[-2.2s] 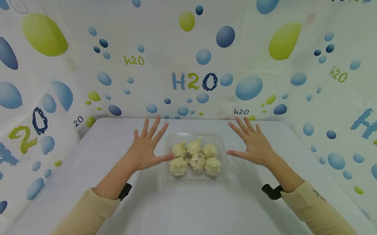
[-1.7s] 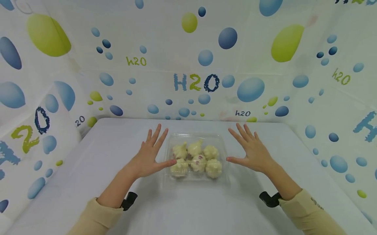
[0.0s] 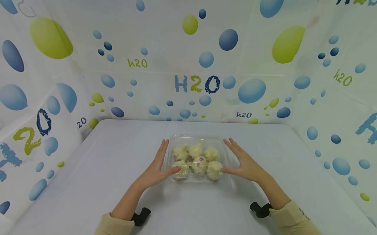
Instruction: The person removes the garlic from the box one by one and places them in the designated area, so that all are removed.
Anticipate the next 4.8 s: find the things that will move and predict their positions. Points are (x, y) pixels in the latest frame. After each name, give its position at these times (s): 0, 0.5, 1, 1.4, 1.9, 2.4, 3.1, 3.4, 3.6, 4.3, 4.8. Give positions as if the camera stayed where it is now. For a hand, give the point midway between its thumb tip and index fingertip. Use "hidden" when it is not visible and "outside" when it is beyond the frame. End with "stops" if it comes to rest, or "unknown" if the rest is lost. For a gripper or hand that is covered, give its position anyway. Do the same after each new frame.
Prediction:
clear plastic box lid: (197, 157) (197, 157) (197, 157) (198, 157) (198, 156) (198, 156) (199, 154) (199, 151) (199, 149) (200, 144) (200, 139)
left hand: (169, 152) (170, 156) (172, 160) (172, 159) (172, 159) (172, 159) (172, 158) (170, 158) (170, 158) (170, 157) (167, 156)

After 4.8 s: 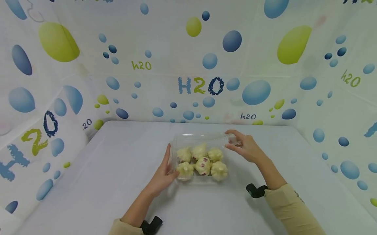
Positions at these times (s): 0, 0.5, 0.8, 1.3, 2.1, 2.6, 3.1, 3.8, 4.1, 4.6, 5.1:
clear plastic box lid: (203, 140) (203, 132) (202, 126) (200, 120) (199, 133) stops
left hand: (170, 158) (175, 161) (176, 161) stops
right hand: (221, 139) (223, 127) (222, 127) (221, 125) (221, 133) (221, 134) (216, 133) (206, 136) (200, 138) (194, 139) (186, 141)

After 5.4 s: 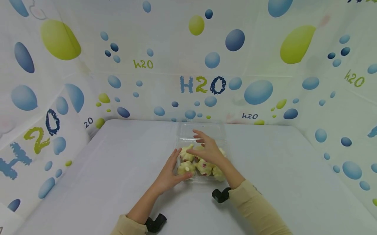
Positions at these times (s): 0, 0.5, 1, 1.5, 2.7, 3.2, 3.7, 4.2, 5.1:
garlic bulb: (187, 154) (187, 154) (187, 154) (186, 153) (187, 148) (190, 147) (198, 145) (210, 144) (225, 142)
right hand: (185, 140) (181, 142) (178, 146) (176, 151) (178, 150) (182, 149) (189, 146) (201, 144) (218, 141)

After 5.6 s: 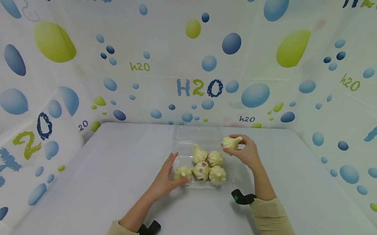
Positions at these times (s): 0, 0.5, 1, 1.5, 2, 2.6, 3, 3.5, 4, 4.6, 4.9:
garlic bulb: (230, 143) (237, 143) (241, 144) (241, 149) (240, 153) (240, 155) stops
right hand: (222, 143) (230, 141) (234, 142) (234, 147) (233, 151) (234, 152) (235, 152) (237, 148) (240, 144) (236, 139) (232, 139)

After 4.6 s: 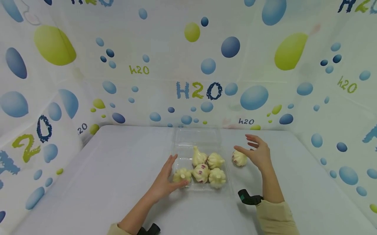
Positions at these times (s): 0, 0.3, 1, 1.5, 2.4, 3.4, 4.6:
garlic bulb: (200, 157) (200, 157) (200, 157) (200, 157) (200, 157) (200, 157) (191, 156)
right hand: (236, 141) (231, 140) (218, 141) (208, 140) (192, 143) (186, 149) (184, 155)

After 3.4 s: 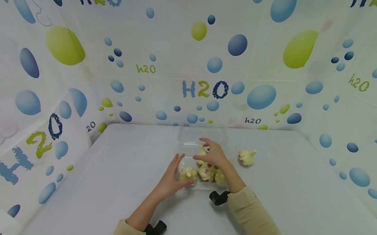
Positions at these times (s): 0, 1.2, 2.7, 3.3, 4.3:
garlic bulb: (203, 155) (197, 155) (207, 147) (215, 145) (230, 141)
right hand: (192, 148) (190, 153) (202, 144) (209, 144) (225, 139)

